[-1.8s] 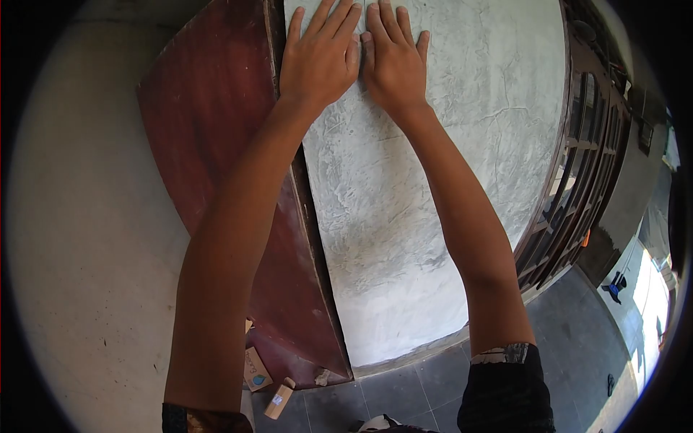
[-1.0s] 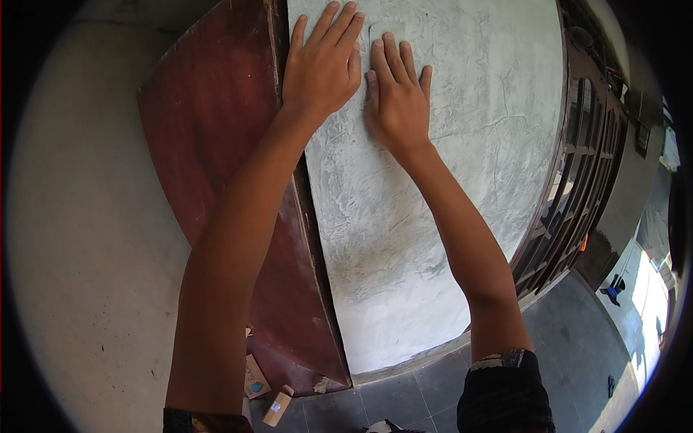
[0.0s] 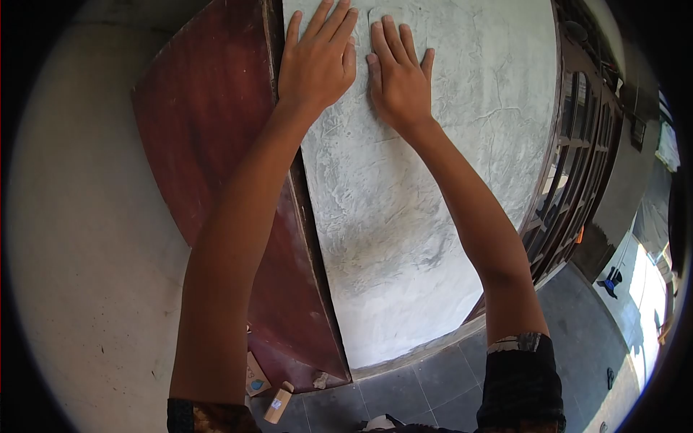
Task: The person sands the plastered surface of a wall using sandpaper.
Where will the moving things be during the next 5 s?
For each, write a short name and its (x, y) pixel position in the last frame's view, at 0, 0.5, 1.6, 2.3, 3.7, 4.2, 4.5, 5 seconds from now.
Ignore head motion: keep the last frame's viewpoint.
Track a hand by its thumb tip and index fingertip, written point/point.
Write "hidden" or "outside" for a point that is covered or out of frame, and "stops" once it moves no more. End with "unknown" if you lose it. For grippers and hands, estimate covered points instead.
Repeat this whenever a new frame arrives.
pale gray sandpaper piece: (389, 37) (387, 28) (389, 26) (389, 24) (389, 57) (392, 23) (395, 59) (394, 43)
right hand: (373, 56)/(376, 24) (371, 45)/(375, 14) (347, 59)/(380, 15) (351, 59)/(385, 14) (349, 98)/(382, 48) (349, 56)/(383, 13) (355, 103)/(383, 46) unknown

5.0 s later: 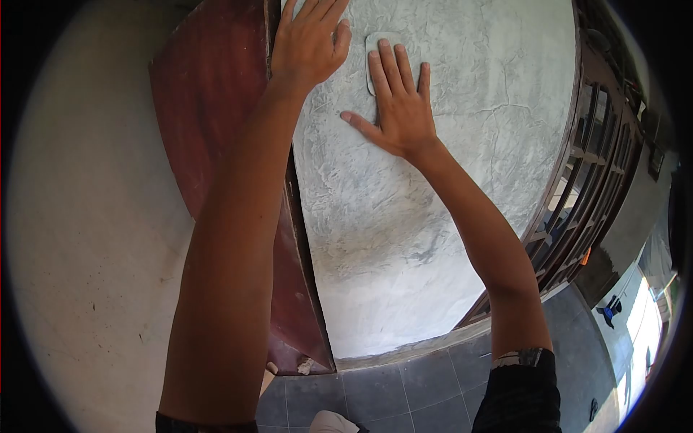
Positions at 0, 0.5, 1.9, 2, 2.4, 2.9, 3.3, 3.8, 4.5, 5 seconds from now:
pale gray sandpaper piece: (388, 24) (388, 9) (389, 66) (386, 18) (384, 15) (387, 12) (391, 18) (387, 69) (391, 62) (389, 51)

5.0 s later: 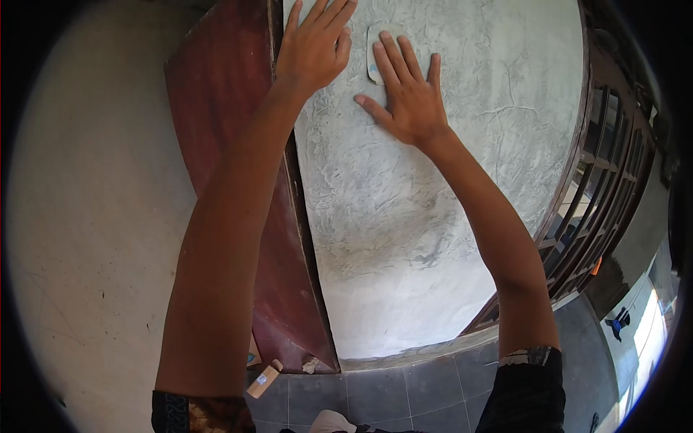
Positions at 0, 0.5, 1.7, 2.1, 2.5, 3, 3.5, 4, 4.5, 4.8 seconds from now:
pale gray sandpaper piece: (388, 54) (385, 13) (381, 11) (381, 14) (386, 14) (382, 68) (386, 44) (390, 14) (381, 49) (379, 20)
right hand: (356, 99)/(378, 45) (359, 41)/outside (353, 47)/outside (356, 52)/(373, 1) (358, 52)/(380, 4) (351, 114)/(375, 59) (359, 92)/(379, 36) (358, 65)/(384, 8) (350, 104)/(371, 42) (356, 65)/(380, 10)

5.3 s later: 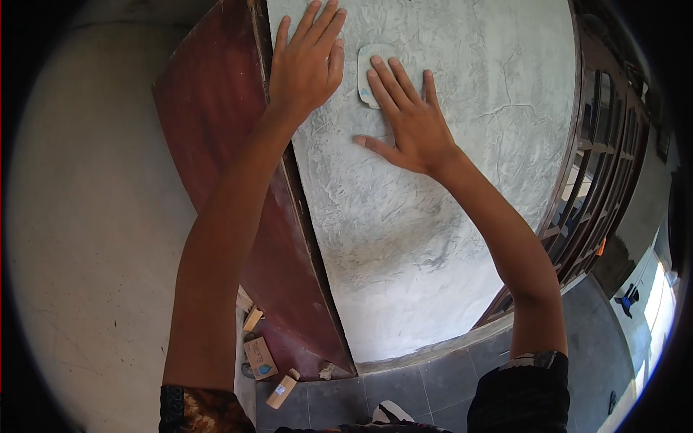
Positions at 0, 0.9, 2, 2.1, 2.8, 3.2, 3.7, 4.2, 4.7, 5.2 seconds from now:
pale gray sandpaper piece: (379, 77) (387, 80) (389, 49) (389, 92) (397, 57) (396, 63) (397, 77) (396, 12) (400, 34) (399, 93)
left hand: (334, 43)/(338, 12) (404, 84)/(397, 46) (399, 57)/(401, 21) (400, 99)/(402, 63) (406, 59)/(407, 23) (408, 67)/(407, 32) (406, 77)/(407, 42) (406, 34)/outside (406, 49)/(401, 14) (408, 90)/(405, 54)
right hand: (356, 134)/(372, 71) (427, 82)/(428, 36) (432, 72)/(430, 34) stops

